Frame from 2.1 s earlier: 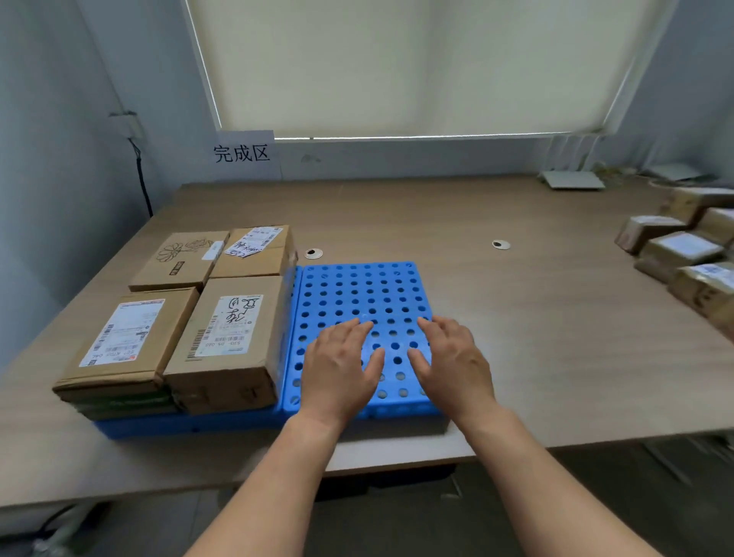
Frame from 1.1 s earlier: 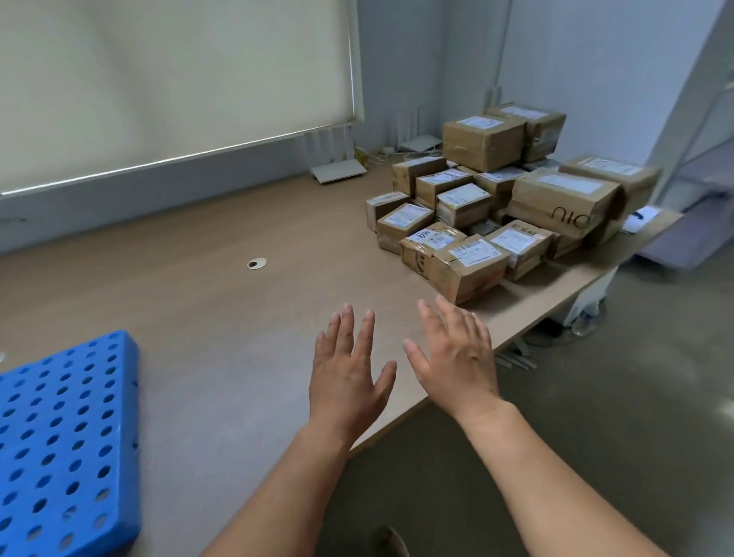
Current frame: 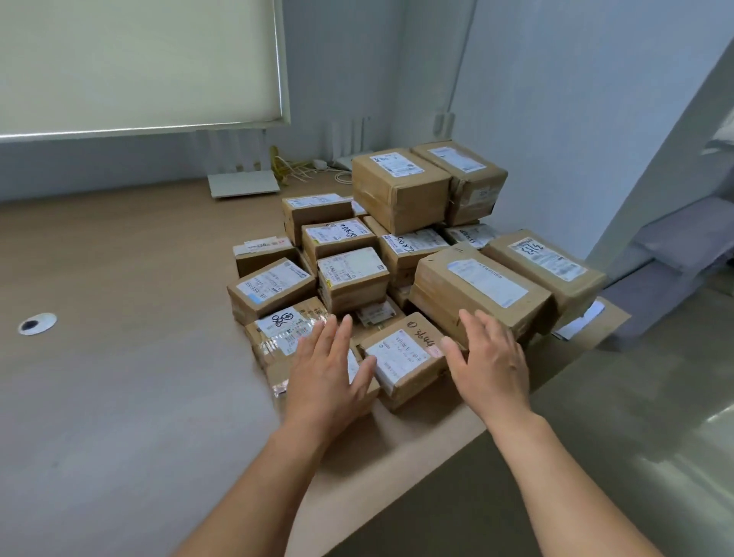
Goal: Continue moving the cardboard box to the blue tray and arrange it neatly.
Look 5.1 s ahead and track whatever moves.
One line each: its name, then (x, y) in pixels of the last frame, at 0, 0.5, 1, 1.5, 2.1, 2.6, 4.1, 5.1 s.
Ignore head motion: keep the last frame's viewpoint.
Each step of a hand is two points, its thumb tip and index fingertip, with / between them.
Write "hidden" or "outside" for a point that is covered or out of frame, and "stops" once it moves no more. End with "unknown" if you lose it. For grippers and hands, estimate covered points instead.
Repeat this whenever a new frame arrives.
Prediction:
cardboard box with black "niu" logo: (479, 296) (478, 298) (460, 303) (456, 291) (337, 299) (40, 445) outside outside
left hand: (370, 348)/(344, 304) (502, 315)/(465, 298) (481, 302)/(466, 296) (480, 326)/(456, 286) (348, 395)/(312, 329) outside unknown
right hand: (447, 334)/(463, 304) (553, 299)/(555, 290) (534, 297)/(532, 302) (527, 303)/(522, 271) (420, 344)/(414, 289) outside/(66, 466) outside outside

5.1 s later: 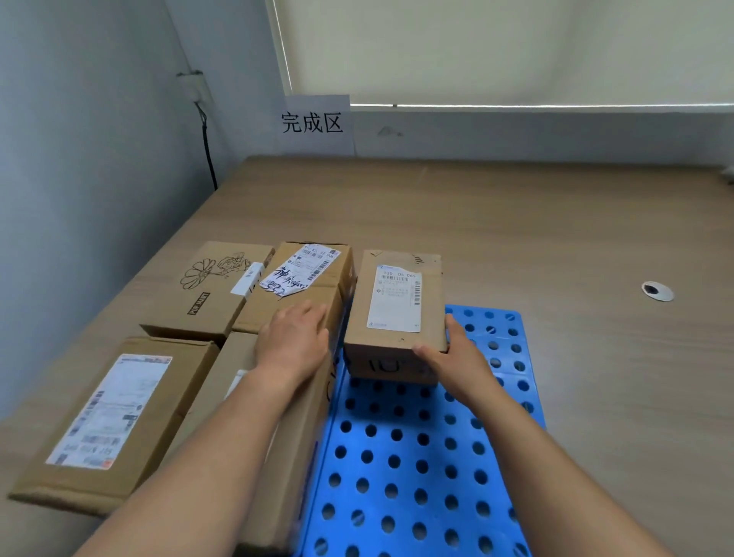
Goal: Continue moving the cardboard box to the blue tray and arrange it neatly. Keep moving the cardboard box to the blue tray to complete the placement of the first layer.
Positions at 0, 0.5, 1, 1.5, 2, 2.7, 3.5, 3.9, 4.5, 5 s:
cardboard box with black "niu" logo: (397, 312) (387, 315) (384, 303) stops
left hand: (323, 321)/(322, 294) (316, 318)/(320, 300) (448, 333)/(439, 295) outside outside outside outside outside outside outside
right hand: (417, 343)/(441, 311) (407, 348)/(425, 319) (521, 345)/(524, 317) outside outside outside outside outside outside outside

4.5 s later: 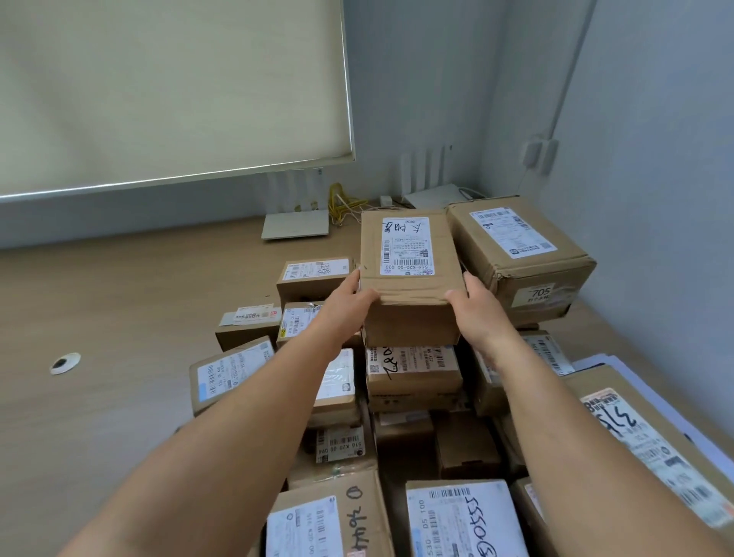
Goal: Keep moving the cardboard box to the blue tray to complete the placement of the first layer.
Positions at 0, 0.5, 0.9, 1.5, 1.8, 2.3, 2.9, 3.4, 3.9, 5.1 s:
creased cardboard box with handwritten Chinese characters on label: (409, 271) (345, 272) (181, 323) outside outside outside outside outside outside outside
left hand: (376, 288)/(368, 264) (301, 344)/(287, 285) (83, 452)/(55, 371) outside outside unknown
right hand: (449, 287)/(455, 271) (366, 334)/(399, 277) (168, 424)/(217, 337) outside outside outside outside outside outside outside

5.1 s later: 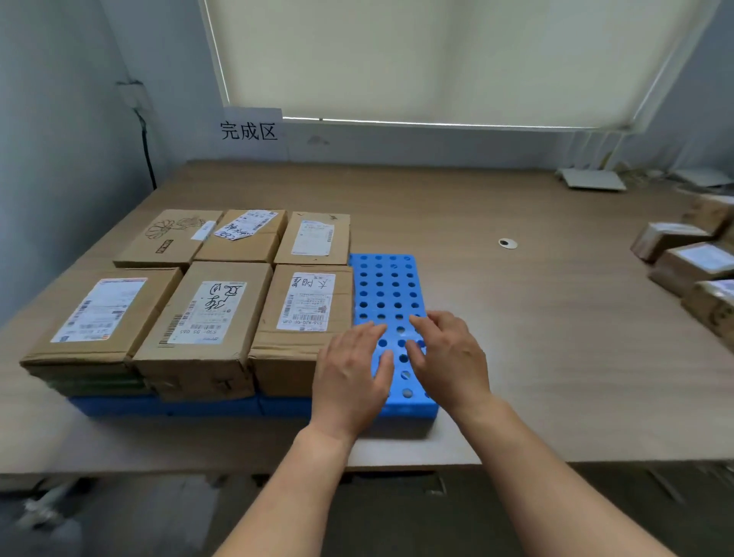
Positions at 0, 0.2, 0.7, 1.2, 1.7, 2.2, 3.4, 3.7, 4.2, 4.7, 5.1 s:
left hand: (390, 353)/(384, 334) (434, 364)/(417, 334) (724, 396)/(658, 344) outside outside outside outside outside outside outside outside
right hand: (410, 343)/(413, 317) (456, 378)/(460, 345) (696, 405)/(712, 371) outside outside outside outside outside outside outside outside

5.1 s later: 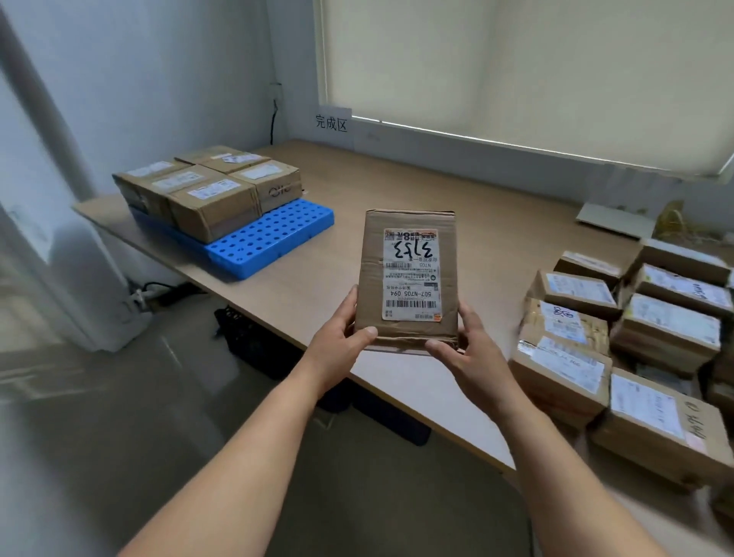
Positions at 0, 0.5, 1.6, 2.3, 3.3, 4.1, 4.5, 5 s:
cardboard box marked 3153: (408, 280) (337, 237) (314, 199) (304, 202) (299, 197) stops
left hand: (373, 328)/(364, 277) (305, 258)/(298, 226) (279, 186)/(285, 173) (256, 178)/(259, 183) (275, 172)/(286, 171) (376, 247)/(387, 217) (459, 304)/(478, 267) (678, 352)/(698, 308)
right hand: (425, 341)/(447, 290) (345, 270)/(362, 236) (298, 197)/(316, 185) (286, 194)/(300, 189) (304, 188)/(319, 179) (393, 275)/(419, 257) (484, 325)/(525, 320) (703, 386)/outside

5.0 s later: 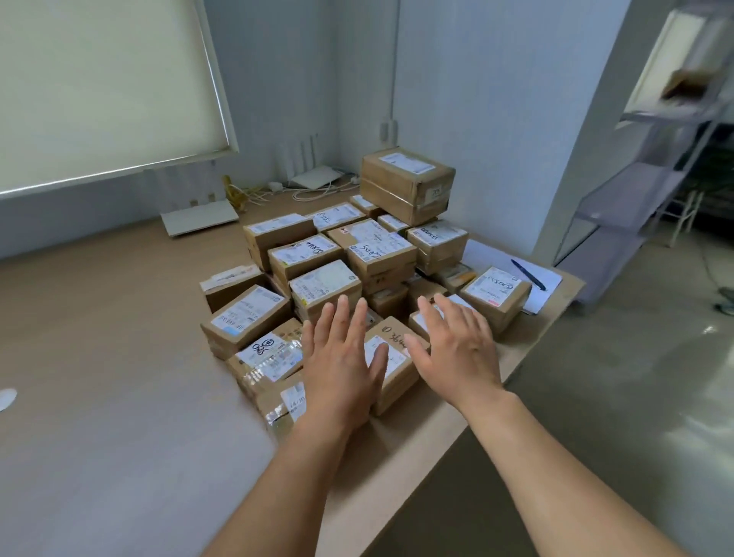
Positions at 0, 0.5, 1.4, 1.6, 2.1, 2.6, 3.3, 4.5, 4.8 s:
cardboard box with 705 sticker: (406, 185) (406, 185) (421, 176) (420, 176) (418, 149) (376, 174) (180, 384) hidden hidden
left hand: (383, 334)/(358, 288) (414, 252)/(392, 221) (421, 174)/(400, 176) (421, 180)/(406, 173) (426, 181)/(402, 156) (397, 220)/(374, 180) (226, 509)/(117, 484) unknown
right hand: (410, 340)/(426, 314) (444, 253)/(452, 227) (446, 164)/(445, 174) (446, 170)/(440, 173) (450, 171)/(441, 153) (418, 210)/(409, 175) (291, 434)/(260, 355) unknown

